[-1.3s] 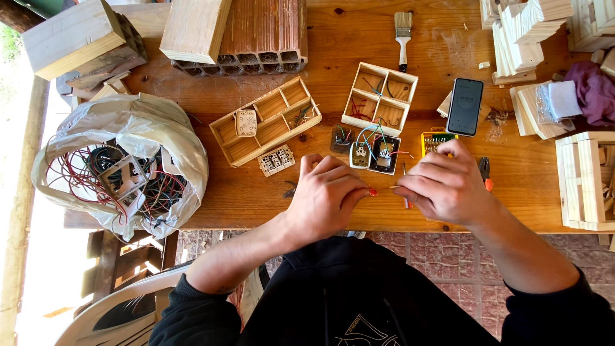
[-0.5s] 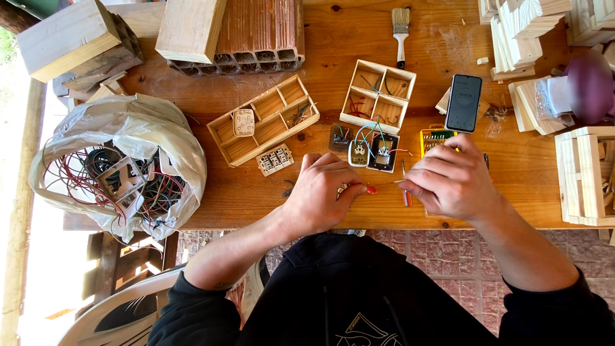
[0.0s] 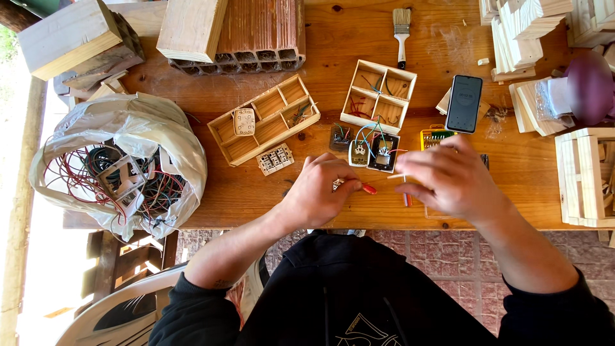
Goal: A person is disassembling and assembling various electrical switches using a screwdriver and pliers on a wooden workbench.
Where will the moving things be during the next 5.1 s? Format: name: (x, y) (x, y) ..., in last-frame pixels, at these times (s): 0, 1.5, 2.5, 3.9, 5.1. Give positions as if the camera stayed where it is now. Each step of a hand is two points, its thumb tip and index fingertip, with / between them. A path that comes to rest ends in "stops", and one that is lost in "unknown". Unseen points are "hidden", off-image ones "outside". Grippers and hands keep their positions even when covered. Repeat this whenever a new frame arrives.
beige electrical switch block: (337, 184) hidden hidden (326, 167) (346, 168)
short beige wire: (396, 176) (389, 177) (377, 174) (382, 201) (375, 192)
left hand: (360, 185)/(355, 189) (373, 181)/(367, 181) (358, 174)/(354, 180) (334, 160)/(328, 159) (348, 158)/(345, 153)
right hand: (397, 183)/(404, 163) (407, 179)/(420, 182) (390, 184)/(393, 184) (372, 198)/(374, 196) (381, 194)/(381, 194)

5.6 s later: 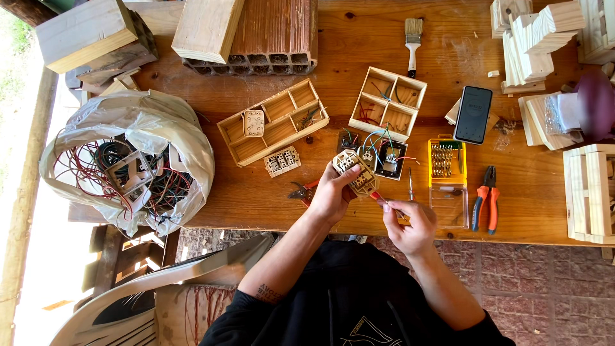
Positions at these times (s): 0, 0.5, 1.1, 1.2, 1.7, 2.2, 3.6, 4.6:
left hand: (358, 164)/(352, 158) (356, 163)/(349, 157) (356, 164)/(349, 157) (356, 164)/(349, 157) (358, 164)/(351, 157) (358, 164)/(352, 158) (376, 191)/(362, 163) (377, 192)/(364, 167)

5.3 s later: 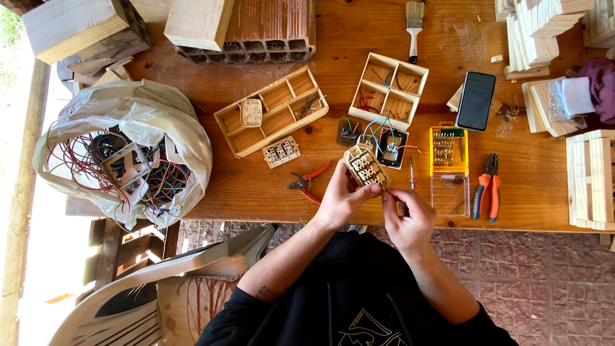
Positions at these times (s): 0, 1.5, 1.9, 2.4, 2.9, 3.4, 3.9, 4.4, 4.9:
beige electrical switch block: (365, 168) (370, 169) (347, 154) (343, 164) (343, 167) (348, 169) (353, 170) stops
red and orange screwdriver: hidden hidden (373, 182) (374, 187) (391, 187) (376, 192) (374, 191) (374, 194) (369, 191)
short beige wire: (386, 191) (393, 184) (366, 177) (353, 192) (346, 196) (351, 198) (354, 200) stops
left hand: (378, 185)/(365, 158) (381, 185)/(370, 164) (352, 159)/(346, 142) (339, 173)/(342, 144) (334, 160)/(344, 162) (338, 162)/(350, 153) (344, 162)/(357, 158) (346, 163)/(360, 155) (343, 164)/(356, 153)
right hand: (386, 191)/(387, 190) (393, 183)/(395, 183) (406, 168)/(402, 166) (373, 196)/(377, 185) (414, 193)/(413, 185) (392, 197)/(382, 188) (396, 198)/(375, 190) (387, 215)/(375, 201) (370, 206)/(382, 192)

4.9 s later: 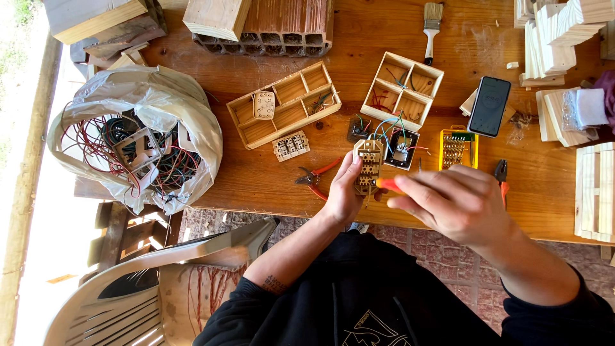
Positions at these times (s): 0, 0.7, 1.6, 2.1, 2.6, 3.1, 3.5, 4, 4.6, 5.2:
beige electrical switch block: (368, 167) (374, 167) (380, 164) (381, 162) (383, 161) (380, 160) (381, 160) (381, 161) (378, 159) (375, 158)
red and orange screwdriver: (389, 185) (391, 184) (396, 171) (396, 169) (398, 172) (399, 169) stops
left hand: (360, 158)/(372, 148) (364, 159)/(376, 151) (371, 152)/(384, 146) (373, 152)/(386, 146) (373, 147)/(386, 144) (371, 149)/(384, 144) (373, 148)/(387, 146) (371, 150)/(385, 146) (370, 147)/(385, 145) (367, 144)/(381, 141)
right hand: (389, 200)/(403, 186) (393, 197)/(396, 195) (394, 179)/(401, 166) (395, 175)/(399, 172) (392, 178)/(403, 179) (395, 182)/(395, 168) (409, 170)/(404, 165) (401, 178)/(393, 170) (393, 175)/(404, 170) (386, 172)/(400, 171)

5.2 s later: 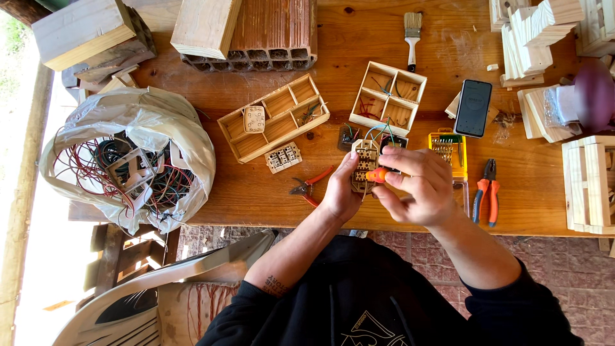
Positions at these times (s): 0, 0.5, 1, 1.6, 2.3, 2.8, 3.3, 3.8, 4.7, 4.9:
red and orange screwdriver: (380, 175) (377, 173) (379, 175) (382, 169) (397, 177) (394, 169) (383, 173) (374, 176) (386, 186) (384, 186)
short beige wire: (364, 194) (363, 193) (362, 190) (363, 191) (364, 191) (365, 197) (364, 198) (357, 199) stops
left hand: (355, 153)/(368, 150) (354, 153)/(367, 151) (353, 150)/(368, 146) (355, 153)/(368, 149) (354, 152)/(367, 146) (356, 156)/(370, 147) (357, 160)/(371, 150) (350, 161)/(361, 151) (351, 167)/(355, 153) (352, 168)/(357, 155)
right hand: (371, 181)/(384, 179) (383, 175)/(378, 172) (383, 180)/(386, 180) (380, 168)/(388, 165) (398, 186)/(407, 171) (396, 177)/(412, 160) (385, 192)/(388, 172) (371, 188)/(379, 188) (389, 192)/(397, 178) (383, 191)/(396, 190)

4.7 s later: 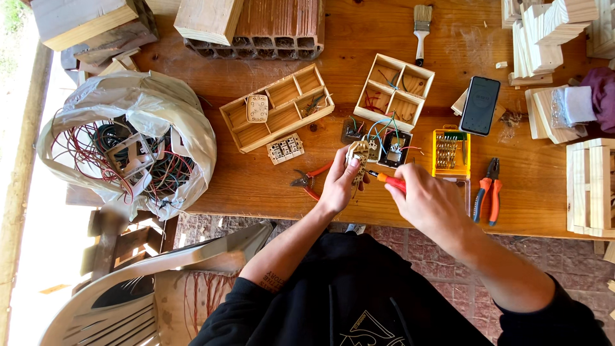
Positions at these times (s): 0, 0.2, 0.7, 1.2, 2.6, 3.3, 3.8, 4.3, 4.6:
right hand: (392, 186)/(401, 172) (386, 185)/(399, 185) (389, 188)/(396, 178) (387, 181)/(396, 177) (390, 185)/(394, 179) (392, 181)/(402, 187) (397, 179)/(402, 172) stops

